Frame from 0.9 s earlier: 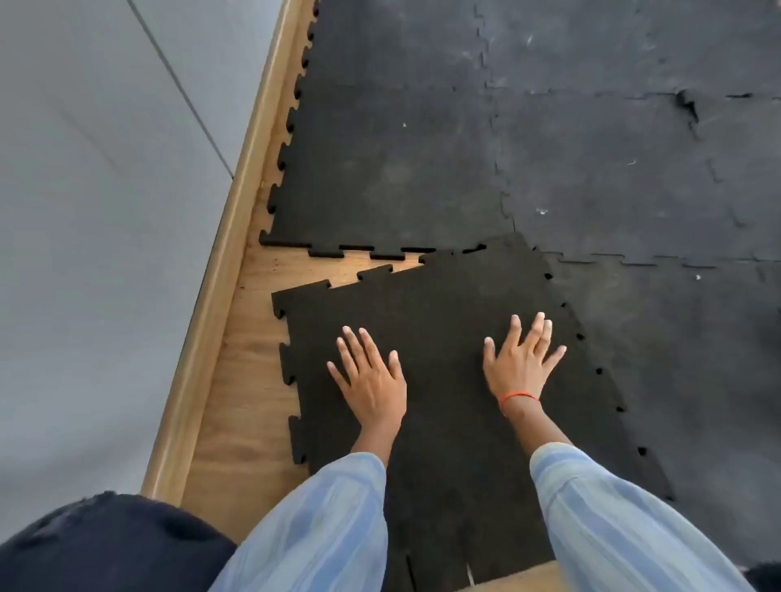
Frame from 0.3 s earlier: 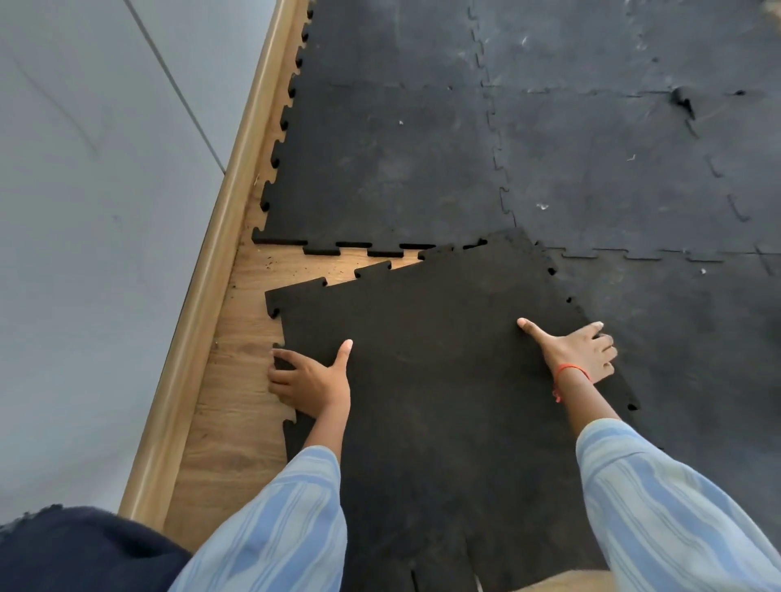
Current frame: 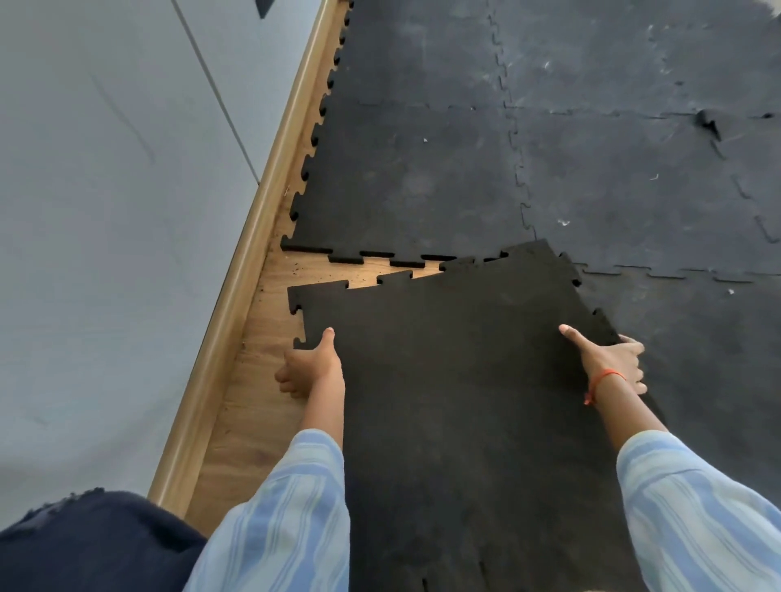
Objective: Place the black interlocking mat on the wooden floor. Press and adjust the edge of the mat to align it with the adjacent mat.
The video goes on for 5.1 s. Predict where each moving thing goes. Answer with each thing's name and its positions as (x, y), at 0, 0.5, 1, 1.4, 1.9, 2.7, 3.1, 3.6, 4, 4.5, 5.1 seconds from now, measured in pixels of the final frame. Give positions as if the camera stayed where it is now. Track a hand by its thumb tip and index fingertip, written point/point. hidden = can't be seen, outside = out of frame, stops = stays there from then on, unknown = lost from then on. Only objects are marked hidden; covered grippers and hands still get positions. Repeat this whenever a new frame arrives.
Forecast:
black interlocking mat: (466, 404) (414, 387) (400, 395) (389, 389) (395, 382) (393, 382) (389, 378) (390, 378) (391, 375) (397, 376) (399, 378)
left hand: (328, 330)/(305, 356) (289, 270)/(255, 295) (378, 339)/(312, 304) (397, 353)/(336, 304) (408, 322)/(382, 243) (408, 318)/(378, 244) (408, 314)/(367, 245) (407, 308)/(369, 250) (402, 318)/(365, 248) (406, 321)/(372, 251) (401, 319)/(371, 250)
right hand: (563, 321)/(618, 343) (551, 336)/(580, 363) (521, 365)/(568, 356) (509, 369)/(560, 361) (469, 308)/(497, 270) (472, 326)/(547, 300) (495, 346)/(558, 354) (497, 358)/(546, 350) (529, 310)/(561, 312) (530, 282)/(546, 304) (521, 283)/(538, 306)

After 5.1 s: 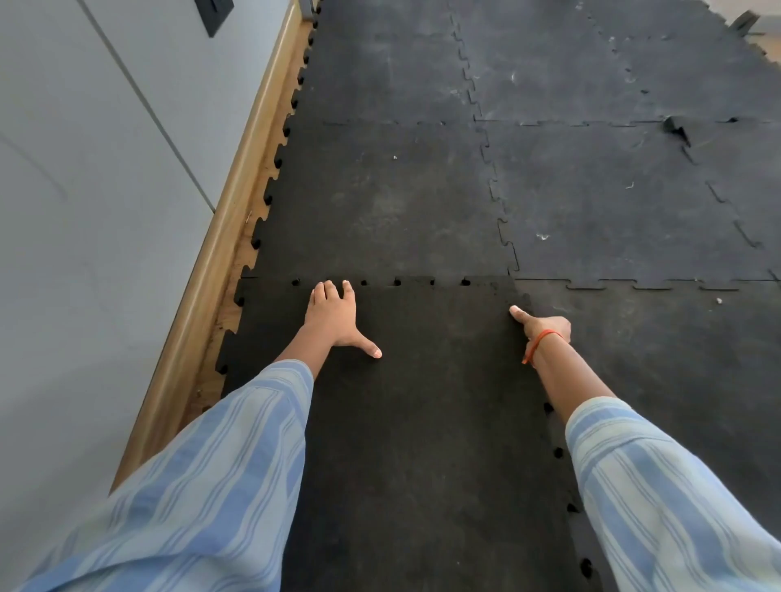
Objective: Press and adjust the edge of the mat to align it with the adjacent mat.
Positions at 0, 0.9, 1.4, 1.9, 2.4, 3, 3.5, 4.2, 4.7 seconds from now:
black interlocking mat: (379, 415) (377, 411) (380, 408) (370, 412) (366, 425) stops
left hand: (377, 352)/(343, 278) (391, 358)/(350, 285) (395, 353)/(355, 279) (350, 331)/(286, 283) (415, 372)/(359, 326) (447, 394)/(405, 344) (472, 409)/(432, 355) (482, 406)/(437, 351) (482, 411)/(435, 357)
right hand: (505, 306)/(524, 330) (473, 323)/(503, 297) (475, 314)/(483, 287) (470, 338)/(514, 315) (484, 379)/(534, 357) (493, 425)/(535, 397) (503, 452)/(542, 421) (529, 487)/(582, 463) (519, 514)/(567, 491)

